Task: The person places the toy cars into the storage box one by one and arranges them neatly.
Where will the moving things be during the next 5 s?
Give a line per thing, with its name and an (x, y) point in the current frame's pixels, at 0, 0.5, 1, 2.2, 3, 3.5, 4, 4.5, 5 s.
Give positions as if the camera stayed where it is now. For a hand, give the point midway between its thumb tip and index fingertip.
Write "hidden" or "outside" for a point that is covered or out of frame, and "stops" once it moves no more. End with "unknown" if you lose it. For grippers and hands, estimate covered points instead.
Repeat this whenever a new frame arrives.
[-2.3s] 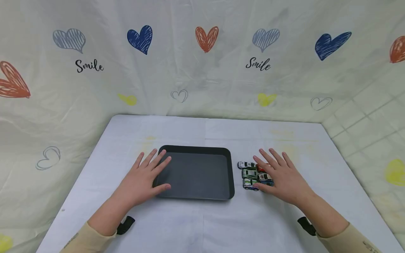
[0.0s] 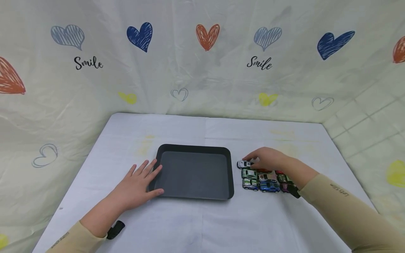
silver and white toy car: (245, 164) (244, 163) (245, 158) (198, 164) (179, 183) (175, 187) stops
right hand: (253, 165) (251, 164) (252, 158) (204, 165) (184, 183) (180, 187) (180, 186) (192, 170) (230, 161)

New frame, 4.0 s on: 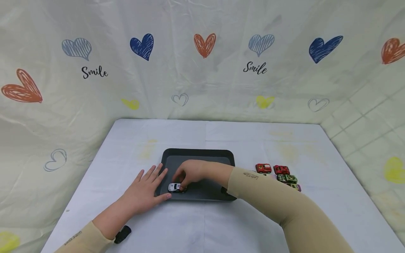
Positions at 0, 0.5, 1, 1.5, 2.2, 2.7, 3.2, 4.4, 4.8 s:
pale green toy car: (248, 174) (248, 174) (248, 174) (248, 174) (247, 173) (246, 171) (247, 165) (190, 165) (182, 168)
right hand: (181, 186) (193, 170) (229, 161) (253, 167) (252, 174) (250, 172) (251, 164) (193, 165) (185, 167)

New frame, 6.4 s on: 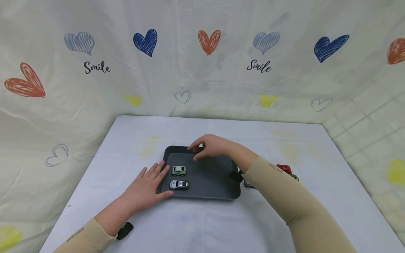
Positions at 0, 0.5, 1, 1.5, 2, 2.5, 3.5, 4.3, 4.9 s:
white, green and blue striped toy car: (249, 185) (249, 185) (249, 185) (251, 182) (251, 182) (251, 172) (217, 158) (187, 157) (183, 158)
right hand: (196, 156) (232, 163) (257, 176) (257, 182) (256, 183) (256, 173) (222, 159) (191, 156) (186, 159)

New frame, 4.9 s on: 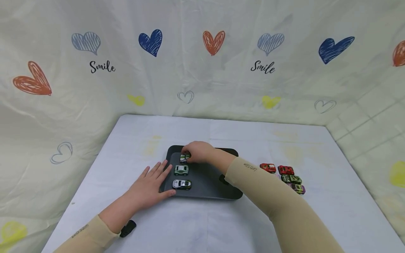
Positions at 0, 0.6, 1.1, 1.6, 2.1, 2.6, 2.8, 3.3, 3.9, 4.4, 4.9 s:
right hand: (189, 158) (188, 157) (191, 158) (189, 159) (193, 154) (221, 152) (238, 157) (268, 177) (271, 187) (272, 190) (274, 193)

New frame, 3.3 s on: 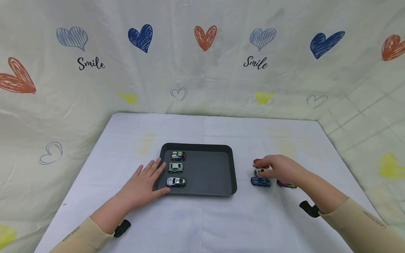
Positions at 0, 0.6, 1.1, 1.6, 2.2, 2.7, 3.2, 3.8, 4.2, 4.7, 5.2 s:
blue toy car: (261, 181) (261, 181) (260, 182) (262, 185) (262, 185) (258, 180) (239, 171) (213, 172) (203, 182) (200, 182) (199, 182)
right hand: (262, 173) (265, 183) (266, 185) (268, 188) (268, 188) (264, 182) (245, 173) (217, 174) (208, 183) (203, 184) (201, 183)

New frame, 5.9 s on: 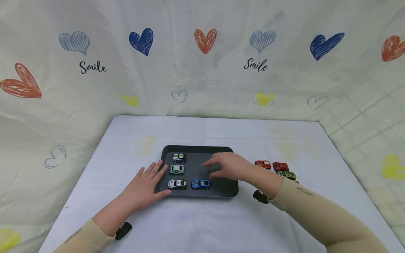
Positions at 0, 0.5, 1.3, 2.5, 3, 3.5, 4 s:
white toy car with black and red markings: hidden hidden (264, 174) (263, 175) (263, 175) (261, 174) (248, 166)
right hand: (212, 173) (238, 170) (272, 175) (272, 179) (272, 179) (269, 176) (255, 168)

